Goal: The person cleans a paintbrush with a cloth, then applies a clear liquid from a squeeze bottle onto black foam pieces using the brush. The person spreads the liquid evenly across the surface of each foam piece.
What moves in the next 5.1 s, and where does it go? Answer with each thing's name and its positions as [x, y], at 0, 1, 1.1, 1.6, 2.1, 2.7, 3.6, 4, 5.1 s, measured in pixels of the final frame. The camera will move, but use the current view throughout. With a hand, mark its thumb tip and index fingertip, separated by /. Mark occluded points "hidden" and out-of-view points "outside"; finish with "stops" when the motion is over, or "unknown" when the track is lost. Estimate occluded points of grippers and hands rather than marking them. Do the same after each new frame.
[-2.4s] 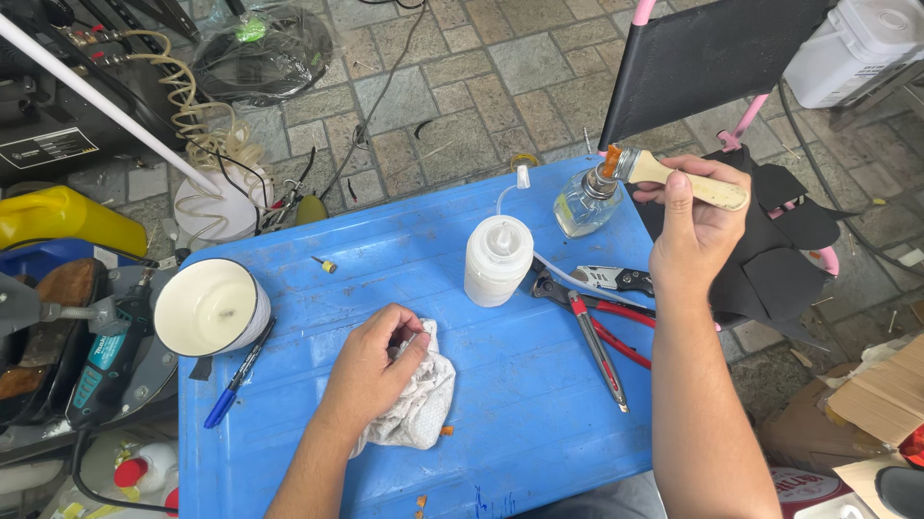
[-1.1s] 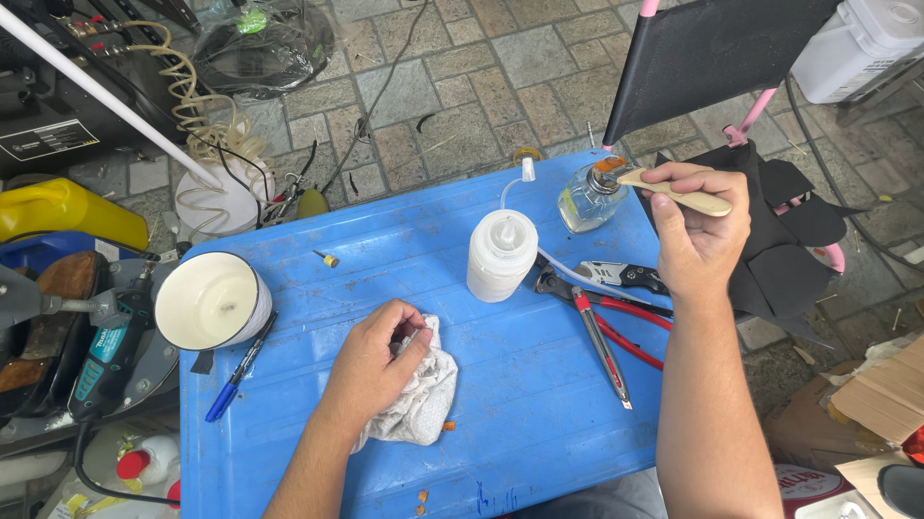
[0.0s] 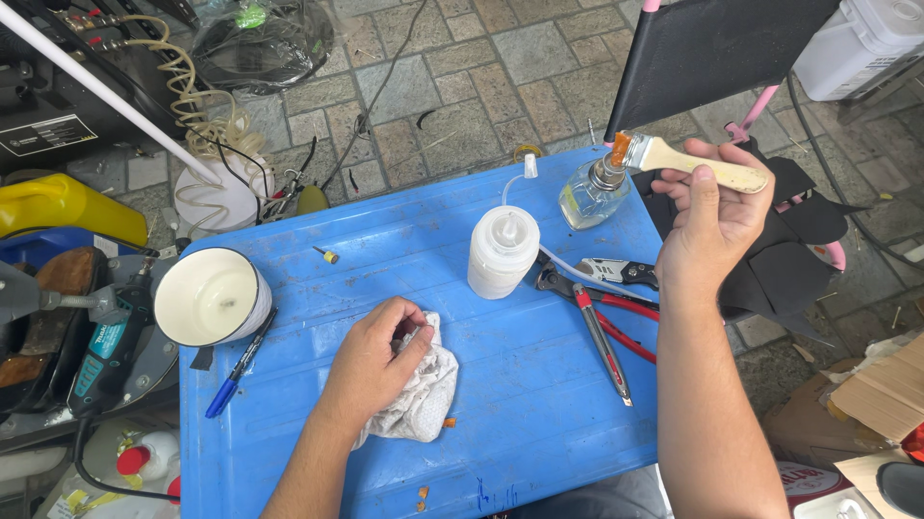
wooden-handled paintbrush: [684, 163] [527, 346] [492, 343] [469, 325] [460, 339] [441, 333] [450, 315] [448, 342] [444, 347]
crumpled white cloth: [419, 386] [423, 363] [431, 363] [442, 361] [419, 391] [413, 348] [401, 326] [415, 350] [354, 376]
left hand: [430, 331]/[420, 327] [393, 311]/[382, 309] [391, 314]/[386, 312] [402, 332]/[410, 305] [397, 361]/[399, 340] [373, 310]/[365, 316] [359, 304]/[347, 288] [402, 325]/[393, 289] [336, 349]/[318, 316]
right hand: [706, 165]/[727, 149] [552, 352]/[566, 324] [510, 351]/[523, 325] [480, 330]/[497, 307] [478, 342]/[486, 327] [464, 346]/[467, 331] [473, 338]/[470, 319] [460, 359]/[460, 341] [449, 361]/[456, 340]

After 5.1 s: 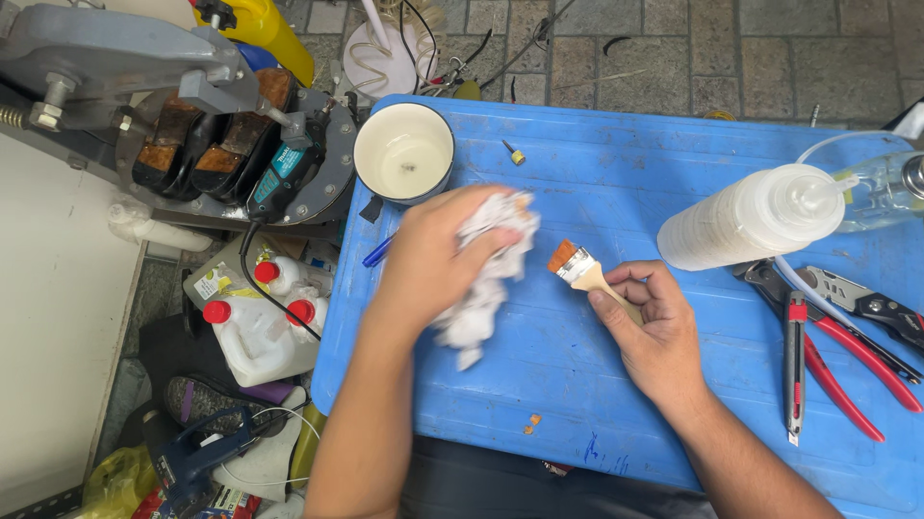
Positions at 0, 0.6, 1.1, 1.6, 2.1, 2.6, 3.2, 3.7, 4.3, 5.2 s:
wooden-handled paintbrush: [593, 281] [574, 300] [569, 312] [555, 308] [562, 317] [563, 307] [561, 308] [560, 309] [556, 315] [557, 316]
crumpled white cloth: [487, 271] [290, 404] stops
left hand: [519, 235]/[511, 194] [531, 297]/[524, 279] [538, 283]/[534, 285] [519, 261]/[517, 296] [548, 254]/[538, 244] [559, 241]/[528, 228] [557, 218]/[523, 223] [533, 226]/[521, 228] [501, 211]/[544, 243] [563, 254]/[539, 247]
right hand: [596, 296]/[609, 279] [570, 313]/[573, 297] [570, 325]/[569, 311] [556, 324]/[559, 305] [561, 333]/[560, 315] [561, 321]/[559, 303] [553, 320]/[549, 303] [556, 320]/[551, 308] [560, 325]/[551, 317] [560, 328]/[553, 311]

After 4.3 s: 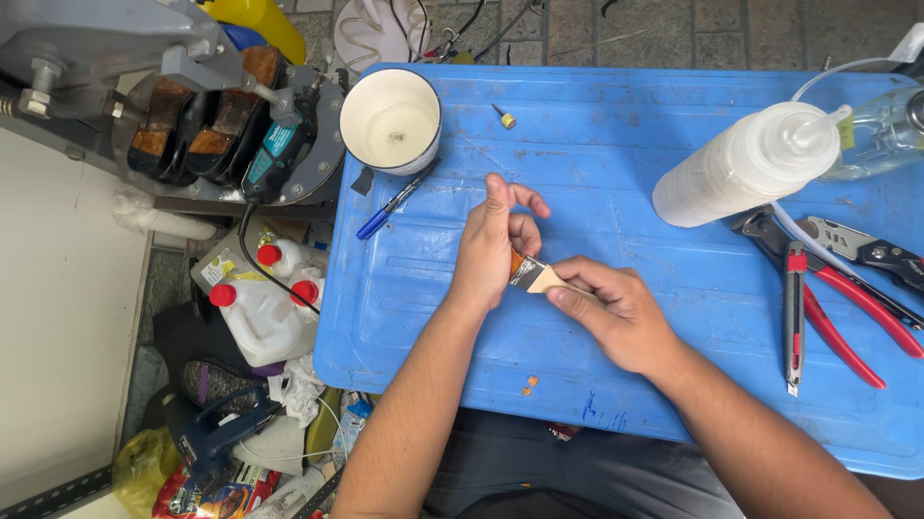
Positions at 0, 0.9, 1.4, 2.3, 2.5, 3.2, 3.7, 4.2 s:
wooden-handled paintbrush: [552, 284] [552, 285] [571, 260] [648, 290] stops
large black foam piece: hidden hidden hidden outside outside [803, 298] [585, 284] [440, 241]
left hand: [489, 177]/[538, 210] [557, 220]/[532, 215] [527, 221]/[528, 211] [503, 209]/[497, 222] [494, 214]/[499, 212] [472, 246]/[478, 256] [431, 269]/[428, 303] [398, 234]/[390, 227]
right hand: [555, 294]/[546, 286] [555, 297]/[549, 281] [582, 274]/[570, 267] [831, 343]/[843, 348] outside unknown

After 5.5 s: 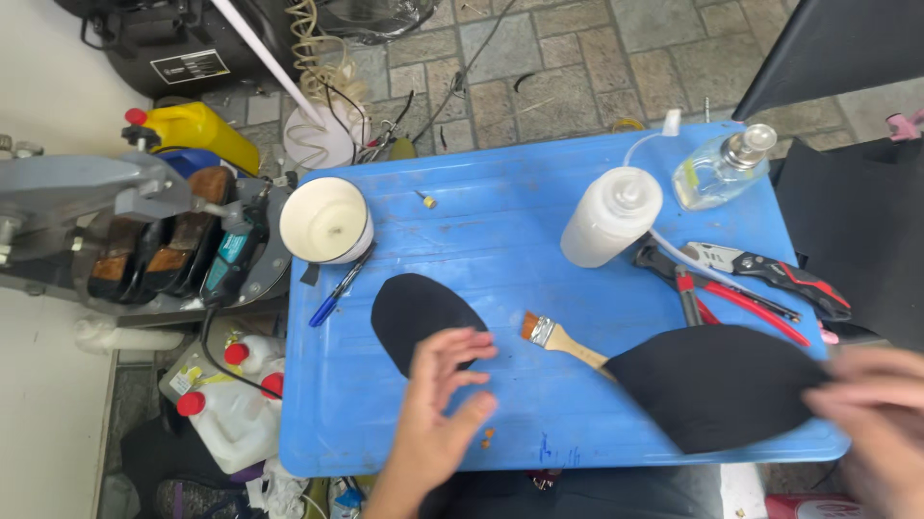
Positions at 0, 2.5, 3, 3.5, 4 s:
large black foam piece: [423, 320] [355, 339] [309, 406] [294, 450] [294, 450]
small black foam piece: hidden [647, 448] [238, 237] [215, 248] [219, 259]
small black foam piece: hidden [683, 452] [297, 225] [273, 232] [326, 204]
left hand: [491, 393]/[467, 334] [395, 394]/[321, 283] [321, 445]/[251, 342] [349, 375]/[316, 349] [267, 350]/[259, 358]

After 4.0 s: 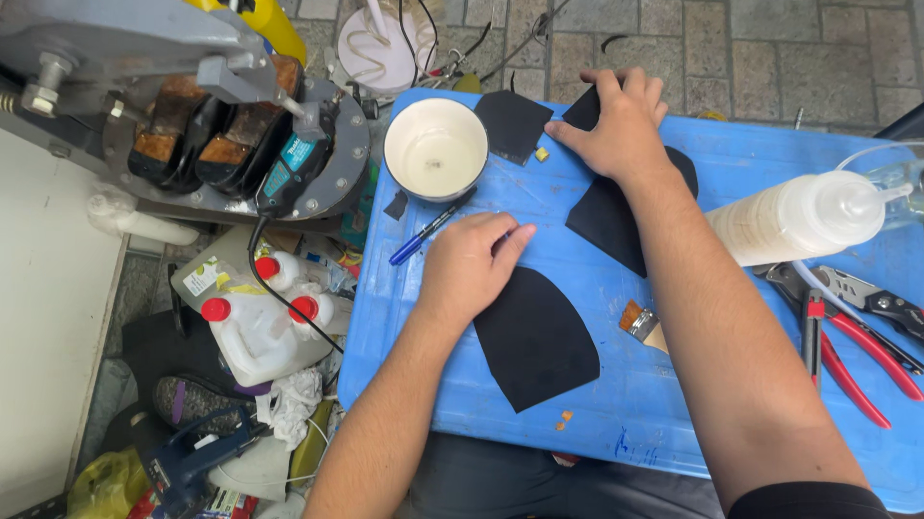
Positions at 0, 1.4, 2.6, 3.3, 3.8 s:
wooden-handled paintbrush: [650, 330] [650, 330] [742, 338] [705, 384] [705, 384]
white squeeze bottle: [794, 219] [794, 219] [794, 219] [784, 205] [645, 235]
large black foam piece: [536, 337] [545, 376] [556, 365] [551, 311] [523, 324]
large black foam piece: [624, 216] [629, 195] [641, 188] stops
small black foam piece: [589, 110] [593, 124] [610, 118] [592, 126] [592, 126]
left hand: [531, 235]/[510, 240] [528, 438]/[511, 326] [644, 139]/[625, 56] [578, 373]/[509, 275] [499, 385]/[460, 280]
right hand: [548, 134]/[584, 74] [563, 242]/[586, 167] [744, 376]/[754, 350] [803, 229]/[681, 224] [665, 249]/[675, 206]

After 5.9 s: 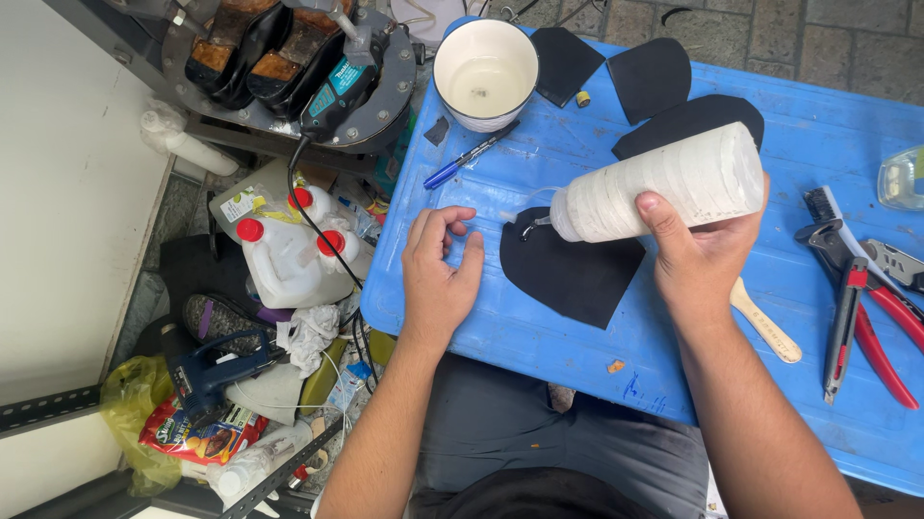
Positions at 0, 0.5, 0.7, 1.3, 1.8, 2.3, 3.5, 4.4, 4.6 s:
wooden-handled paintbrush: [749, 308] [749, 308] [749, 308] [749, 308] [749, 308] [749, 308] [691, 241] [614, 179] [604, 188]
white squeeze bottle: [657, 186] [721, 204] [744, 227] [776, 267] [827, 200] [851, 179] [822, 177] stops
left hand: [477, 238]/[471, 216] [476, 235]/[472, 215] [476, 235]/[472, 216] [542, 313]/[521, 191] [560, 298]/[515, 191] [540, 278]/[532, 183] [556, 281]/[539, 224] stops
right hand: [645, 197]/[714, 161] [714, 217]/[787, 189] [740, 232]/[806, 208] [824, 268]/[799, 243] [865, 205]/[763, 186] [846, 206]/[734, 190] [671, 261]/[682, 242] [603, 194]/[613, 188] [597, 197]/[603, 192]

